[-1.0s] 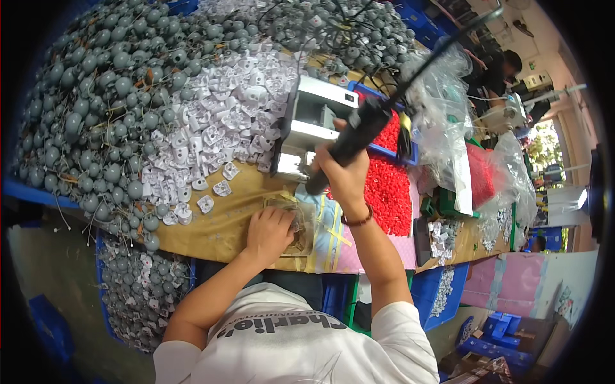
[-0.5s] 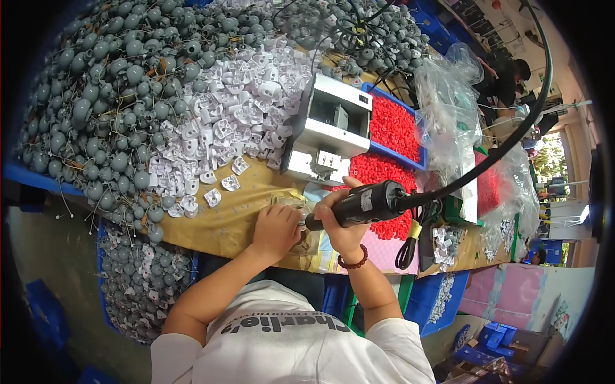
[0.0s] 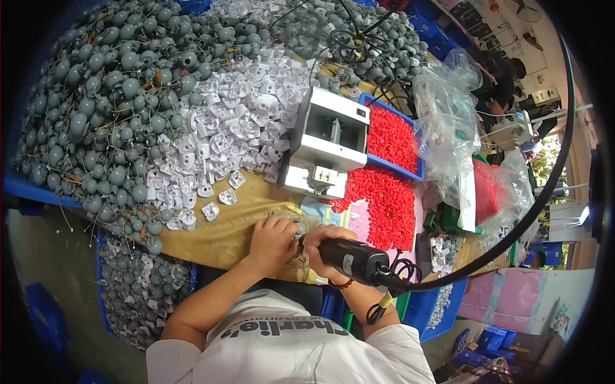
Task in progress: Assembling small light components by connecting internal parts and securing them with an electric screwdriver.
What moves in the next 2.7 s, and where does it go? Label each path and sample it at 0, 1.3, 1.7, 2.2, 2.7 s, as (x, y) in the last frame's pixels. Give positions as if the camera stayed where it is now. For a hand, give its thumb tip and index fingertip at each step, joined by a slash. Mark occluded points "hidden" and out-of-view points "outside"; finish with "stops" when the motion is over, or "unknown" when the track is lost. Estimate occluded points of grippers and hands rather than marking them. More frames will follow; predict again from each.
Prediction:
left hand: (291, 242)/(297, 230) (285, 247)/(285, 232) (147, 261)/(147, 251) (128, 240)/(127, 229) (132, 240)/(130, 229)
right hand: (305, 249)/(325, 230) (307, 214)/(305, 211) (308, 228)/(304, 229) (325, 238)/(322, 240) (335, 238)/(332, 240)

